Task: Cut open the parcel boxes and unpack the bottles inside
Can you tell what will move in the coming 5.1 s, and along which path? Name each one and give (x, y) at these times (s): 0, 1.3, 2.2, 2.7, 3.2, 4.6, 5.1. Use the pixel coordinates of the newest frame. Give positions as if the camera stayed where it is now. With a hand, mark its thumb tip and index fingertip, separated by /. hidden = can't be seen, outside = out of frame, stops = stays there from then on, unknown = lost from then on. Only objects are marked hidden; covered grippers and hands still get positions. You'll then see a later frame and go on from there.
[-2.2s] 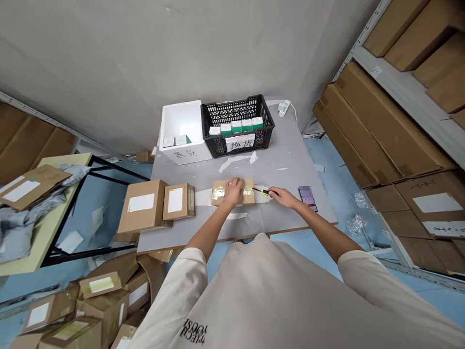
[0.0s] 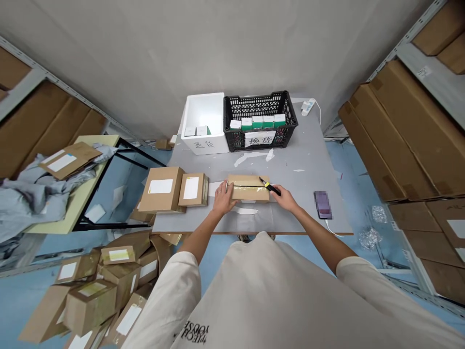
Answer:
oblong taped cardboard parcel box: (248, 188) (258, 185) (264, 187) (261, 182) stops
black and yellow utility knife: (271, 187) (281, 190) (285, 175) (270, 181) (255, 181) (268, 180) (297, 179)
left hand: (238, 201)/(234, 184) (247, 200)/(247, 188) (251, 193)/(249, 182) (247, 197)/(253, 189) (247, 198)/(253, 190) (249, 195)/(252, 189) (249, 195)/(253, 189)
right hand: (272, 192)/(271, 188) (280, 194)/(281, 191) (285, 180)/(285, 178) (272, 181)/(269, 182) (254, 181)/(256, 185) (268, 180)/(271, 183) (297, 179)/(300, 183)

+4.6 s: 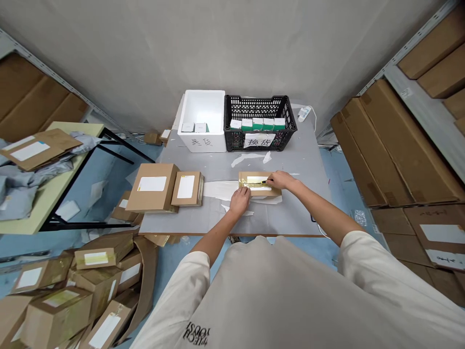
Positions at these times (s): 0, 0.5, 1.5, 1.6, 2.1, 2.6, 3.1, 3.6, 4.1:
black and yellow utility knife: (267, 182) (296, 183) (296, 184) (294, 183) (292, 185) (302, 189) (291, 187) (289, 187) (301, 178)
left hand: (248, 196)/(251, 190) (248, 197)/(252, 190) (266, 196)/(269, 184) (266, 196)/(270, 185) (265, 196)/(270, 186) (269, 188)/(270, 177) (265, 183)/(268, 175) stops
right hand: (268, 182)/(271, 186) (296, 183)/(298, 186) (298, 186)/(296, 186) (298, 185)/(294, 184) (296, 187)/(294, 191) (302, 189)/(300, 191) (295, 192)/(290, 186) (291, 190)/(288, 184) (301, 183)/(301, 177)

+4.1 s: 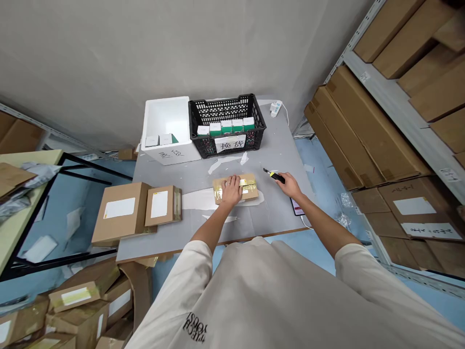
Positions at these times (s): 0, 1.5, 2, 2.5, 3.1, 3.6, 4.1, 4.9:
oblong taped cardboard parcel box: (235, 188) (235, 192) (229, 189) (223, 195) stops
black and yellow utility knife: (275, 175) (249, 196) (253, 192) (248, 207) (252, 192) (257, 197) (255, 200) (248, 199)
left hand: (241, 186)/(240, 176) (238, 193)/(232, 182) (233, 209)/(240, 187) (233, 206)/(238, 192) (233, 207)/(237, 194) (233, 207)/(237, 195) (234, 206)/(238, 191) (231, 192)/(232, 184)
right hand: (276, 181)/(276, 174) (252, 193)/(253, 191) (254, 185)/(256, 184) (248, 194)/(251, 196) (256, 190)/(255, 189) (257, 196)/(259, 196) (254, 197)/(257, 198) (256, 198)/(253, 191)

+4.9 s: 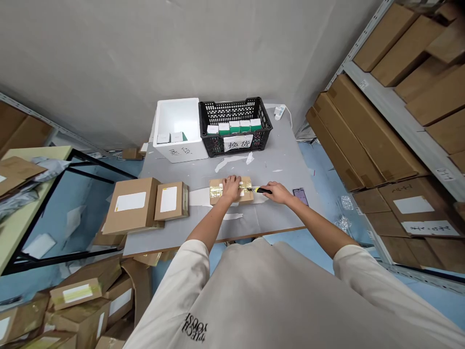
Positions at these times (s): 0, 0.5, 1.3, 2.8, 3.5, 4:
black and yellow utility knife: (262, 190) (257, 188) (281, 177) (240, 201) stops
left hand: (239, 188)/(240, 180) (241, 188)/(241, 178) (236, 194)/(235, 185) (216, 198)/(211, 184) (216, 199)/(218, 192) (216, 199)/(217, 200)
right hand: (264, 194)/(260, 188) (262, 194)/(259, 187) (275, 189)/(276, 186) (249, 190)/(248, 180) (244, 180)/(242, 174) (241, 178)/(241, 178)

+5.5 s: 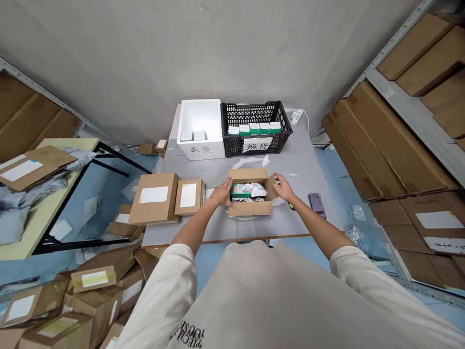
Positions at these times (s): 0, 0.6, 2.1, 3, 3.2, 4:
green and white product carton: (243, 195) (243, 195) (241, 192) (281, 154) (299, 154) (285, 184)
left hand: (234, 208)/(234, 179) (234, 207)/(233, 179) (234, 208)/(231, 179) (235, 207)/(233, 179) (235, 207)/(234, 180) (242, 206)/(244, 193)
right hand: (274, 185)/(274, 172) (273, 182)/(270, 174) (244, 198)/(243, 190) (287, 153)/(292, 150) (303, 154)/(309, 151) (287, 191)/(291, 177)

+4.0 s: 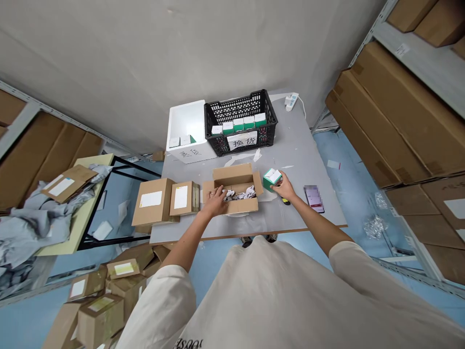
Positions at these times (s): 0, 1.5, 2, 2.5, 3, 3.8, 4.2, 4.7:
oblong taped cardboard parcel box: (235, 190) (234, 190) (222, 176) (209, 171) stops
green and white product carton: (272, 179) (267, 181) (267, 181) (267, 181) (264, 183) (270, 182) (257, 185) (258, 187)
left hand: (226, 205)/(228, 192) (221, 217)/(223, 203) (208, 201)/(210, 189) (199, 195)/(201, 179) (234, 189)/(236, 173) (265, 186)/(268, 170) (254, 192)/(256, 179) (256, 193)/(258, 180)
right hand: (272, 186)/(278, 171) (250, 206)/(250, 201) (236, 191)/(236, 186) (223, 184)/(221, 178) (251, 177)/(248, 172) (273, 186)/(270, 175) (261, 191)/(256, 178) (262, 187)/(256, 178)

